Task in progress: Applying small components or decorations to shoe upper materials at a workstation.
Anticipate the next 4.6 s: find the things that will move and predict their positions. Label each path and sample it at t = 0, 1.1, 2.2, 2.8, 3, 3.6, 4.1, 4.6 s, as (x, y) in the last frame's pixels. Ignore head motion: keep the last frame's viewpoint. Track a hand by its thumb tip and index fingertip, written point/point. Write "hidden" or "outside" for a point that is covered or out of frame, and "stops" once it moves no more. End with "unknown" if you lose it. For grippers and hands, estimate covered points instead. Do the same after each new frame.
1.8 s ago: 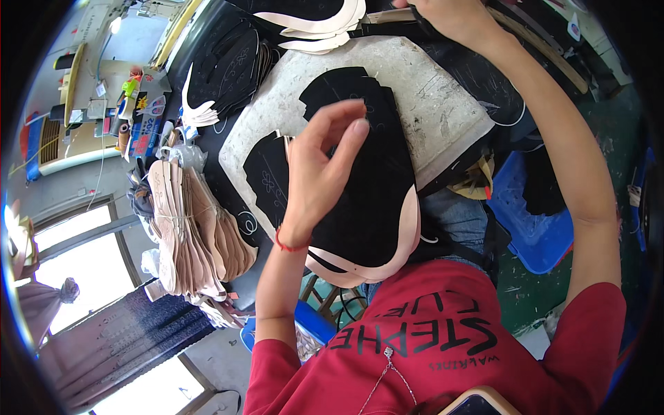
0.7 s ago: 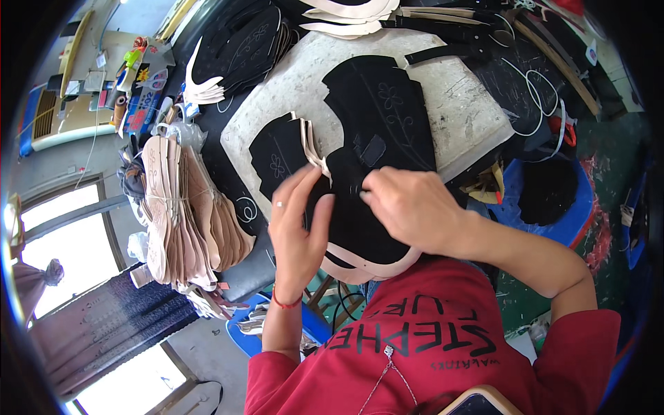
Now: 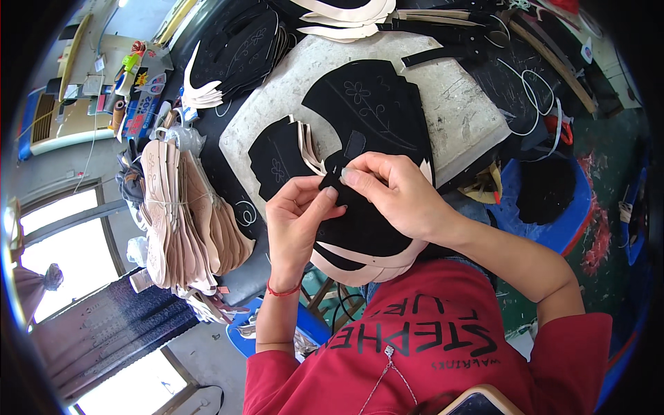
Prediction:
black strap with tan backing: (348, 174) (350, 162) (354, 167) (367, 162) (364, 168) (353, 165) (340, 166) (353, 171)
left hand: (328, 187)/(328, 177) (327, 182)/(326, 171) (334, 188)/(331, 177) (324, 182)/(330, 171) (328, 181)/(334, 171) (323, 184)/(332, 170) (314, 174)/(324, 161) (325, 174)/(336, 167)
right hand: (350, 173)/(348, 181) (333, 179)/(338, 178) (337, 187)/(350, 190) (356, 176)/(365, 158) (354, 186)/(360, 170) (342, 185)/(346, 171) (342, 170)/(342, 160) (347, 175)/(343, 170)

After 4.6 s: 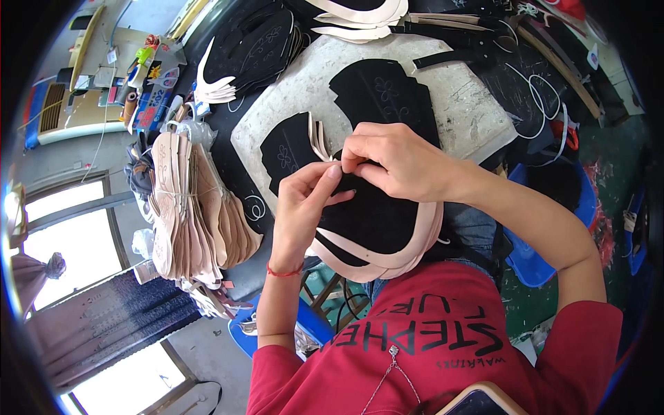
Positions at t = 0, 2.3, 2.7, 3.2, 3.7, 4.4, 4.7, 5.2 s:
black shoe upper with pale pink trim: (368, 207) (378, 188) hidden hidden hidden hidden hidden hidden
black shoe upper with pale pink trim: hidden outside (379, 161) (361, 184) (370, 200) (354, 216) stops
black strap with tan backing: (440, 58) (433, 59) (449, 81) (361, 220) (370, 156) (364, 171) (363, 179) (364, 180)
left hand: (338, 168)/(349, 162) outside (363, 85)/(365, 75) (344, 217)/(354, 219) (342, 176)/(336, 160) (333, 180)/(332, 168) (333, 182)/(332, 170) (335, 186)/(333, 172)
right hand: (359, 169)/(355, 164) (443, 56)/(443, 52) (414, 90)/(417, 79) (368, 224)/(375, 217) (364, 154)/(367, 163) (353, 176)/(356, 177) (352, 184)/(351, 185) (356, 183)/(356, 176)

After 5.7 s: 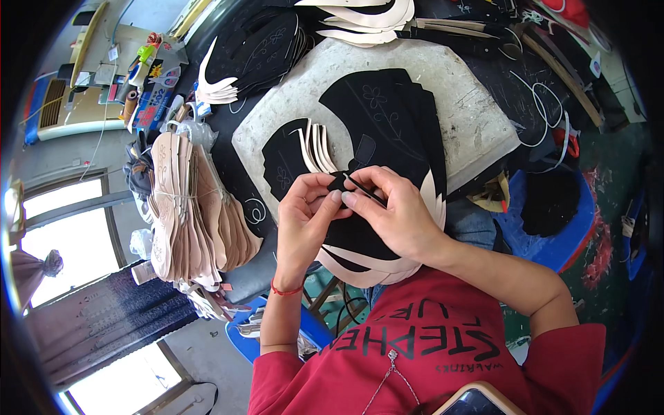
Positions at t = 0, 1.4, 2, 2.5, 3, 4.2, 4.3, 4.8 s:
black shoe upper with pale pink trim: (355, 226) (373, 215) (356, 235) (357, 224) (368, 221) (374, 208) (373, 209) (370, 215)
black strap with tan backing: (365, 190) (366, 170) (322, 191) (335, 174) (348, 168) (375, 157) (371, 154) (364, 151)
left hand: (337, 191)/(333, 179) (353, 188)/(344, 183) (322, 194)/(312, 177) (322, 182)/(325, 178) (329, 186)/(330, 169) (338, 166)/(335, 147) (333, 164)/(333, 147) (340, 172)/(337, 156)
right hand: (349, 193)/(353, 184) (370, 176)/(360, 165) (340, 195)/(338, 181) (343, 179)/(344, 173) (351, 178)/(344, 168) (360, 166)/(359, 159) (353, 166)/(352, 161) (343, 172)/(354, 171)

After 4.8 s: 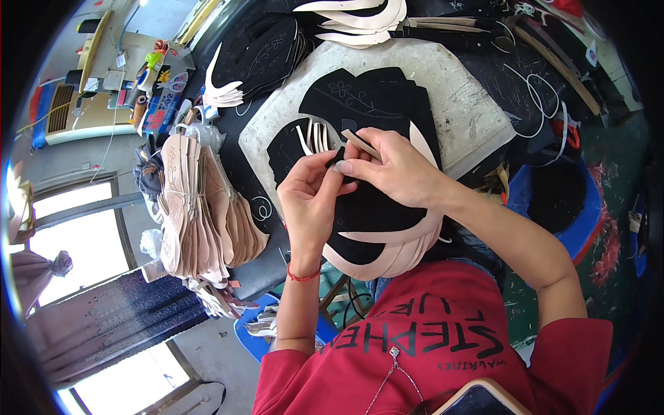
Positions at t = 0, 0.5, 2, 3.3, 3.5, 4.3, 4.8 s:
black shoe upper with pale pink trim: (368, 205) (365, 213) (371, 210) (364, 197) (376, 166) stops
black strap with tan backing: (362, 145) (352, 155) (348, 166) (369, 155) (358, 144) (379, 133) (379, 133)
smartphone in tan case: (479, 400) (479, 400) (479, 400) (479, 400) (479, 400) (511, 218) (388, 132)
left hand: (340, 166)/(337, 151) (325, 166)/(324, 154) (334, 176)/(341, 162) (320, 166)/(309, 136) (522, 384)/(505, 387) (456, 185)/(495, 196) (324, 179)/(353, 142)
right hand: (343, 165)/(353, 165) (340, 180)/(350, 173) (360, 166)/(360, 161) (366, 166)/(362, 155) (342, 147)/(350, 140) (482, 173)/(464, 165) (413, 161)/(408, 116)

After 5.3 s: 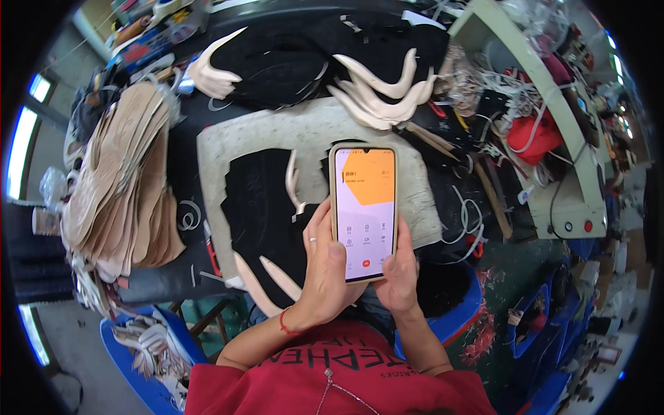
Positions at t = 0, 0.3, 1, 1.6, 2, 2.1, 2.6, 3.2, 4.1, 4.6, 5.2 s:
smartphone in tan case: (364, 213) (448, 218) (501, 222) (476, 211) (480, 205) stops
right hand: (386, 256)/(390, 207) (488, 247)/(468, 215) (530, 255)/(516, 225) (501, 228)/(486, 212) (499, 222)/(490, 220) (492, 221)/(486, 220) (474, 225)/(482, 219) (489, 220)/(482, 219) (477, 233)/(482, 217) (476, 232)/(482, 217) (481, 229)/(483, 217)

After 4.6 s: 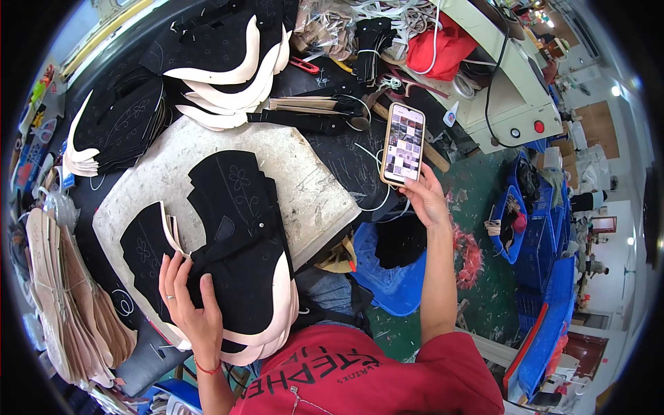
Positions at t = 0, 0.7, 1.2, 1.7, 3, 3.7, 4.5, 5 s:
smartphone in tan case: (403, 145) (403, 146) (403, 146) (403, 146) (403, 146) (402, 146) (416, 156) (438, 161)
right hand: (408, 179)/(410, 159) (411, 174)/(410, 158) (425, 150)/(428, 145) (400, 146)/(408, 132) (415, 143)/(412, 131) (437, 145)/(410, 148) (426, 207)/(412, 147) (397, 229)/(414, 156)

